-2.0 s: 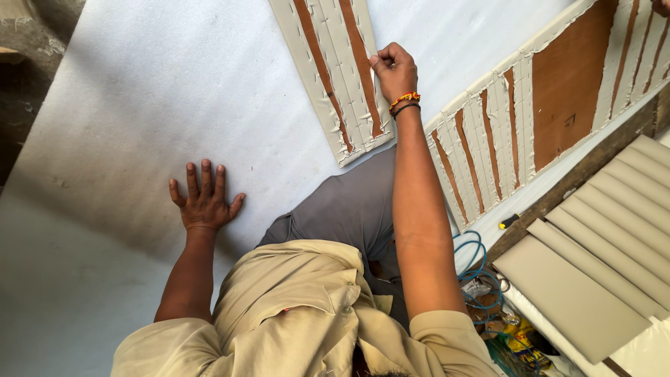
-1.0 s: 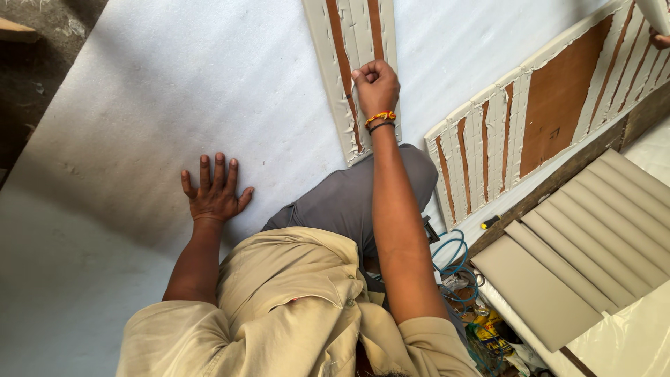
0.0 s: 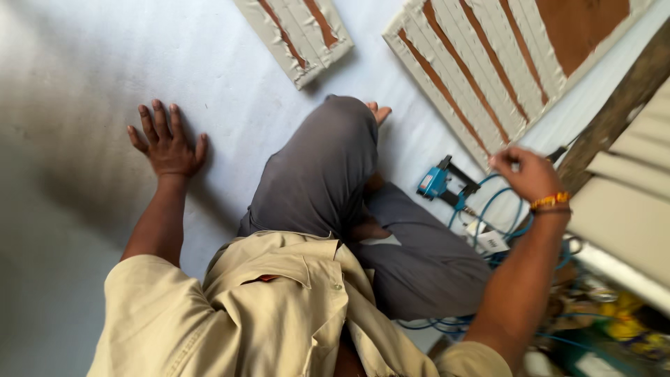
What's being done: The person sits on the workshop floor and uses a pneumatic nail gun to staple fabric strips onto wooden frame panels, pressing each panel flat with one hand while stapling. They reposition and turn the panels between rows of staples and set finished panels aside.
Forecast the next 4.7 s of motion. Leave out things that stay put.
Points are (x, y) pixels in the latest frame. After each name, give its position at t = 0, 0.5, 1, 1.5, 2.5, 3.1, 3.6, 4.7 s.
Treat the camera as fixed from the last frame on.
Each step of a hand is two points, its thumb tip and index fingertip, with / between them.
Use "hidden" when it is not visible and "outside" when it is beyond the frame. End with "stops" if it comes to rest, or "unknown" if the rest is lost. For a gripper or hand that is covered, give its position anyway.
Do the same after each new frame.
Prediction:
narrow beige upholstered panel with two brown stripes: (287, 21) outside outside outside (401, 118) (378, 118) (392, 121) (390, 130)
left hand: (206, 130)/(175, 100) (274, 44)/(279, 29) (281, 55)/(289, 35) (324, 48)/(324, 31) (453, 195)/(449, 192) (415, 84)/(416, 54) (348, 42)/(333, 28) (355, 14)/(347, 22)
right hand: (500, 159)/(505, 155) (478, 263)/(476, 257) (458, 233)/(469, 226) (438, 207)/(458, 194) (460, 238)/(463, 233) (444, 174)/(445, 181) (468, 168)/(463, 174) (477, 169)/(471, 167)

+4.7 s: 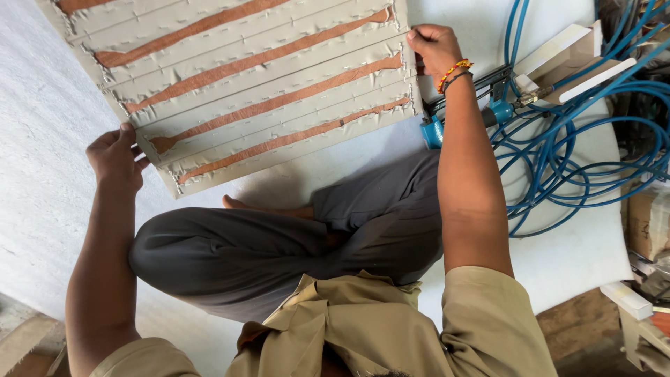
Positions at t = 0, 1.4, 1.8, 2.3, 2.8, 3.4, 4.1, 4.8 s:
blue pneumatic staple gun: (471, 113) (471, 113) (471, 113) (471, 113) (471, 113) (471, 113) (473, 115) (512, 63)
left hand: (126, 124)/(137, 130) (361, 105)/(350, 33) (376, 118)/(365, 34) (374, 115)/(364, 38) (369, 119)/(357, 41) (366, 118)/(354, 39) (371, 118)/(362, 39) (377, 112)/(371, 35)
right hand: (407, 30)/(402, 33) (408, 25)/(409, 30) (413, 30)/(410, 36) (412, 46)/(412, 39) (402, 56)/(405, 40) outside (476, 141)/(472, 122) (518, 80)/(514, 55)

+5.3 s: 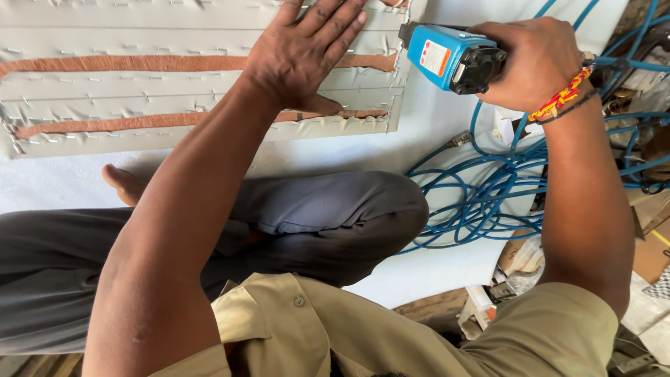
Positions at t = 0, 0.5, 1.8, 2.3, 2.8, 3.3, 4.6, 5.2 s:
narrow beige upholstered panel with two brown stripes: (201, 92) (200, 92) (233, 83) (180, 76) (134, 75) (135, 78) (118, 77) (120, 76)
blue pneumatic staple gun: (466, 58) (463, 58) (400, 78) (281, 74) (237, 52) (197, 44) (171, 8) outside
left hand: (334, 110)/(360, 9) (337, 114)/(360, 16) outside outside/(11, 12) outside outside outside outside
right hand: (468, 74)/(474, 42) (471, 75)/(476, 42) (392, 113)/(401, 78) (267, 102)/(248, 59) (208, 93)/(187, 39) (162, 82)/(131, 23) (127, 55)/(120, 11) (135, 52)/(136, 17)

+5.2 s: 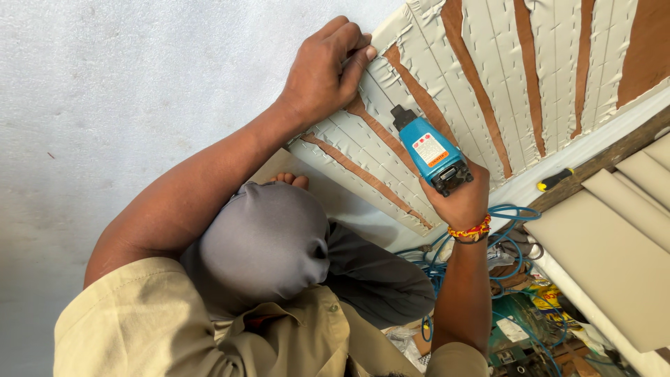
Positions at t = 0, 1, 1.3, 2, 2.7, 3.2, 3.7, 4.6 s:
narrow beige upholstered panel with two brown stripes: (375, 159) (377, 162) (378, 160) (378, 161) (377, 169) (371, 165) (361, 162) (348, 158)
blue pneumatic staple gun: (431, 153) (421, 121) (426, 118) (426, 116) (445, 192) (437, 182) (456, 207) (445, 202)
left hand: (371, 48)/(360, 52) (375, 44)/(358, 49) (378, 43)/(361, 51) (378, 42)/(364, 49) (371, 56)/(357, 54) (364, 57)/(349, 60) unknown
right hand: (419, 175)/(433, 163) (408, 150)/(425, 146) (412, 147)/(429, 143) (412, 143)/(428, 135) (436, 208)/(449, 198) (428, 199)/(442, 184) (447, 220)/(460, 208) (437, 217)/(454, 197)

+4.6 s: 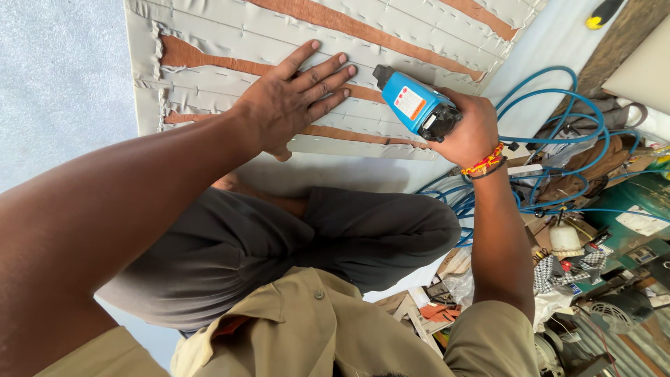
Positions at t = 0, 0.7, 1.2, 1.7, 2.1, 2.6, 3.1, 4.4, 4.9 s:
narrow beige upholstered panel with two brown stripes: (298, 105) (305, 109) (304, 109) (310, 108) (317, 109) (317, 110) (323, 108) (317, 99) (342, 96)
blue pneumatic staple gun: (419, 104) (447, 116) (445, 111) (476, 118) (460, 121) (461, 120) (463, 113) (472, 133) (472, 133)
left hand: (285, 158)/(345, 90) (282, 156)/(343, 91) (283, 155)/(339, 92) (275, 156)/(333, 91) (276, 155)/(329, 91) (276, 156)/(327, 92) (276, 152)/(328, 86) (285, 90)/(325, 55) (218, 67)/(181, 28)
right hand: (417, 127)/(429, 92) (444, 134)/(457, 116) (450, 129)/(459, 100) (475, 138)/(491, 117) (469, 140)/(481, 118) (467, 136)/(478, 113) (470, 132)/(483, 117) (407, 169)/(416, 157) (427, 170)/(434, 156)

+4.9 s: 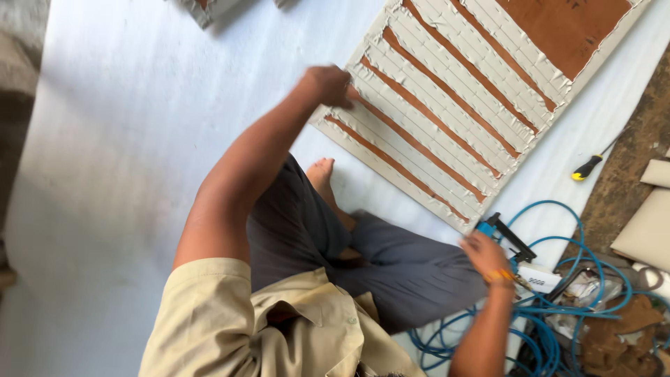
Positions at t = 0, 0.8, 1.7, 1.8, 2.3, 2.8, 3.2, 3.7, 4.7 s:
left hand: (350, 109)/(342, 89) (265, 79)/(256, 72) (221, 139)/(210, 119) (201, 116)/(187, 99) outside outside outside outside outside/(203, 5)
right hand: (459, 243)/(465, 238) (409, 238)/(416, 245) (326, 211)/(327, 207) (325, 211)/(331, 210) (350, 218)/(355, 218) (341, 212)/(346, 211) (333, 201)/(339, 202) (331, 195)/(338, 202) (326, 194)/(332, 205)

